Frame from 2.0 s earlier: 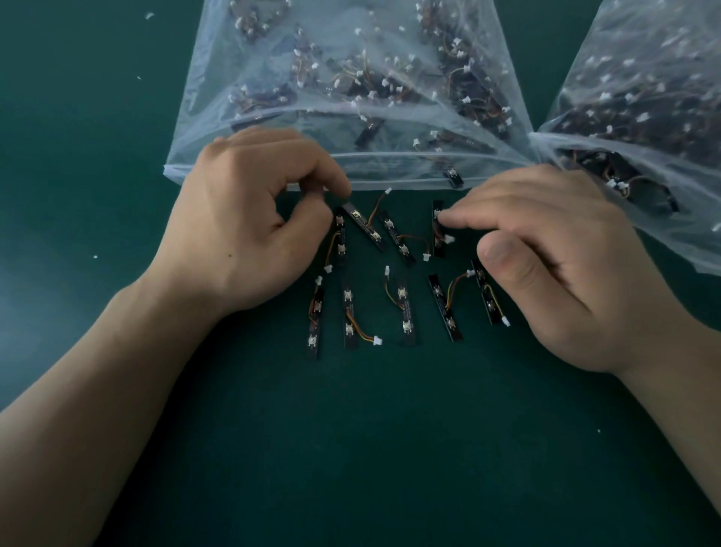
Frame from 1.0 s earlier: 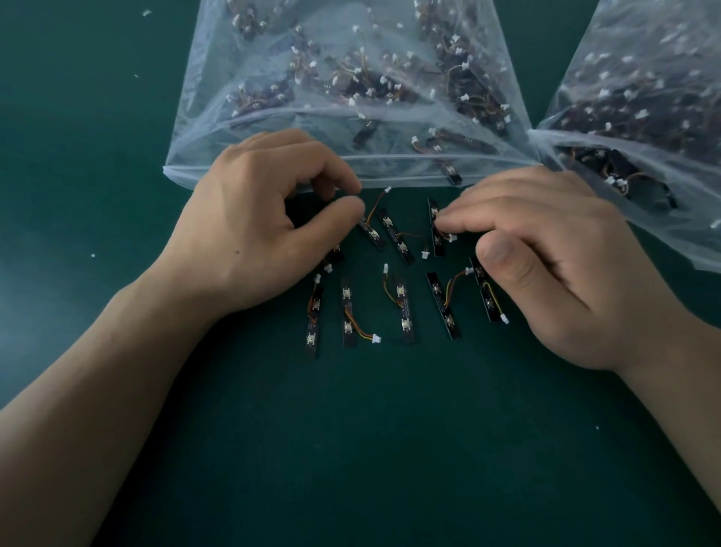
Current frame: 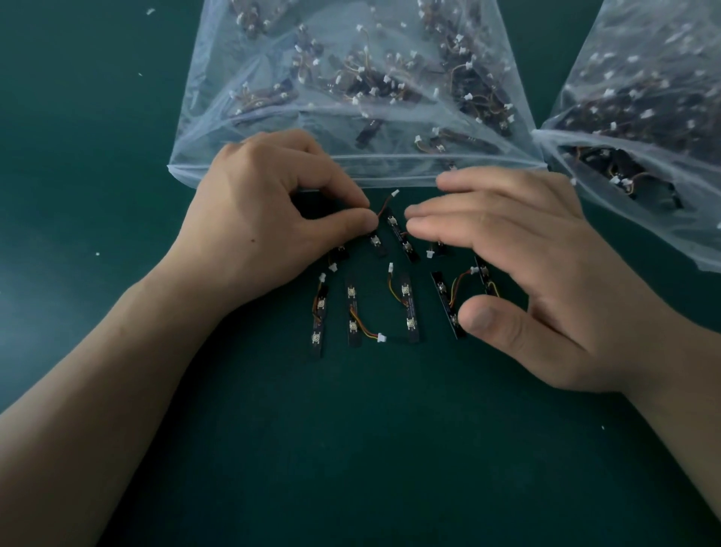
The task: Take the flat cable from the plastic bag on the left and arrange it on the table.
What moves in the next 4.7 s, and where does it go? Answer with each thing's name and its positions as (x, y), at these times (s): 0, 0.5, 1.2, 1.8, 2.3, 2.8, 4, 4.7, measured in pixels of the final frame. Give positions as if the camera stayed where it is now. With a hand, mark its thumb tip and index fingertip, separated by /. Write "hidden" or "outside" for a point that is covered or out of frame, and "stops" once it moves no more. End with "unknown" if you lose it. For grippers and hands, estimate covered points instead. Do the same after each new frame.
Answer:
black flat cable with orange wires: (374, 235) (374, 236) (357, 234) stops
black flat cable with orange wires: hidden hidden (424, 222) (430, 233) (430, 235) stops
left hand: (375, 209)/(367, 202) (376, 218)/(367, 206) (344, 196)/(361, 193) (338, 204)/(363, 192) (370, 224)/(390, 234) (373, 236)/(393, 229) (325, 178)/(351, 185) (351, 195)/(354, 198)
right hand: (463, 283)/(418, 223) (461, 289)/(413, 230) (438, 317)/(399, 245) (494, 236)/(434, 212) unknown

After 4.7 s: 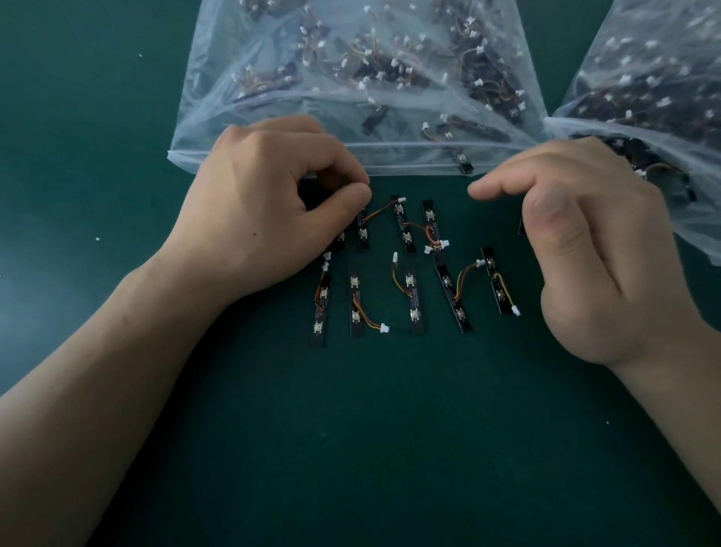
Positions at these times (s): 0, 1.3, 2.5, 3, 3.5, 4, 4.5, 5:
left hand: (356, 183)/(359, 186) (329, 150)/(341, 150) (327, 189)/(345, 178) (353, 206)/(370, 187) (358, 207)/(369, 197) (360, 207)/(371, 194) (357, 200)/(371, 188) (357, 198)/(371, 185)
right hand: (544, 182)/(483, 201) (360, 438)/(328, 316) (472, 251)/(433, 252) (431, 284)/(404, 243) (457, 251)/(419, 211) (434, 274)/(397, 223) (487, 215)/(425, 229) (512, 196)/(453, 253)

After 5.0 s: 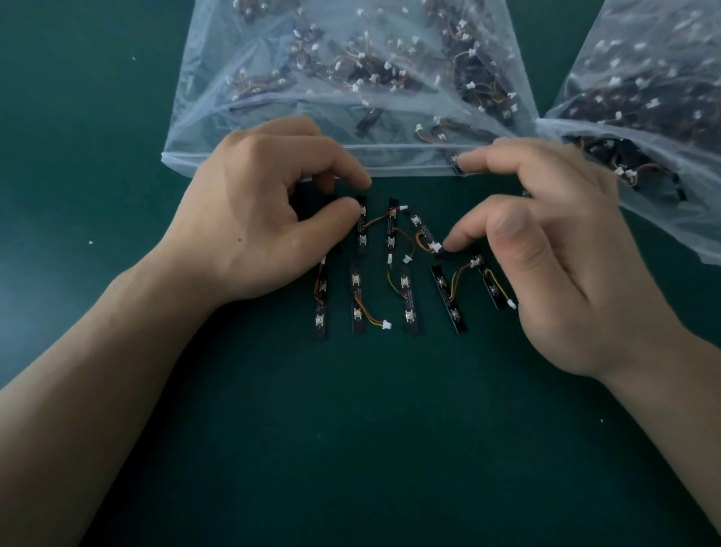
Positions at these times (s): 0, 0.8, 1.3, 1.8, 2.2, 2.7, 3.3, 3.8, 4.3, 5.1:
black flat cable with orange wires: (522, 209) (522, 209) (522, 209) (522, 209) (522, 209) (522, 209) (522, 209) (487, 222) (476, 216) (469, 216)
right hand: (503, 197)/(447, 254) (481, 214)/(439, 259) (470, 223)/(419, 226) (474, 219)/(424, 225) (514, 193)/(454, 212) (532, 272)/(481, 210) (589, 185)/(564, 144) (501, 211)/(477, 204) (489, 223)/(491, 216) (486, 223)/(474, 215)

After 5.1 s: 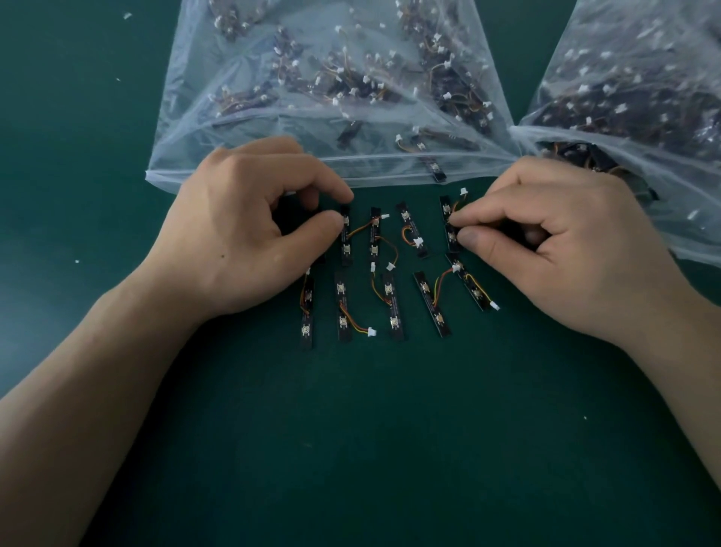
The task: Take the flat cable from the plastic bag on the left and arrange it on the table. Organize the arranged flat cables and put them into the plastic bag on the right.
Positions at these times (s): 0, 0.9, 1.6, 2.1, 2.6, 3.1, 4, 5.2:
black flat cable with orange wires: hidden hidden (317, 234) (317, 234) (317, 234) (317, 234) (317, 234) (336, 234)
black flat cable with orange wires: (449, 222) (443, 221) (443, 229) (443, 232) (443, 232) (443, 232) (443, 232) (434, 234)
black flat cable with orange wires: (306, 312) (306, 312) (306, 312) (306, 312) (306, 312) (306, 312) (306, 312) (315, 293)
black flat cable with orange wires: (469, 281) (473, 290) (462, 292) (462, 292) (462, 292) (462, 292) (462, 292) (445, 294)
left hand: (334, 215)/(347, 200) (332, 212)/(346, 200) (293, 172)/(313, 174) (249, 192)/(276, 201) (255, 187)/(229, 207) (258, 188)/(234, 207) (266, 200)/(274, 195) (296, 297)/(323, 231)
right hand: (466, 228)/(455, 221) (488, 282)/(458, 268) (471, 228)/(443, 214) (507, 242)/(517, 256) (498, 207)/(496, 212) (494, 211)/(491, 215) (493, 239)/(482, 218) (455, 289)/(441, 230)

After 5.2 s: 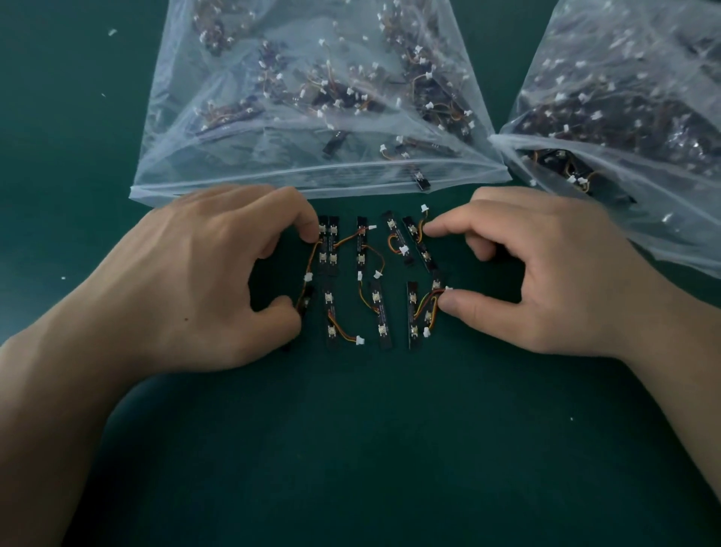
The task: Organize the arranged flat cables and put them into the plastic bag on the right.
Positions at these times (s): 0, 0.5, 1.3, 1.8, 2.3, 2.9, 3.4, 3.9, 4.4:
black flat cable with orange wires: (330, 315) (361, 322) hidden hidden hidden hidden hidden hidden hidden
black flat cable with orange wires: (433, 300) (415, 301) hidden hidden hidden hidden hidden hidden hidden
bunch of black flat cables: hidden (384, 282) (379, 289) (366, 310) (387, 316) (388, 279) (474, 206) hidden hidden
clear zip bag full of cables: (620, 127) (620, 127) (620, 127) (620, 127) (620, 127) (620, 127) (620, 127) (658, 98) (652, 98)
left hand: (285, 308)/(311, 242) (354, 281)/(345, 259) (356, 267)/(357, 240) (336, 300)/(342, 262) (364, 344)/(357, 286) (343, 259)/(339, 245) (349, 277)/(349, 272) (354, 277)/(354, 274) (355, 280)/(355, 279)
right hand: (441, 296)/(427, 238) (424, 290)/(411, 243) (429, 297)/(454, 283) (412, 334)/(392, 309) (372, 381)/(369, 239) (381, 286)/(403, 270) (462, 212)/(490, 224) (554, 166)/(627, 127) (557, 169)/(564, 147)

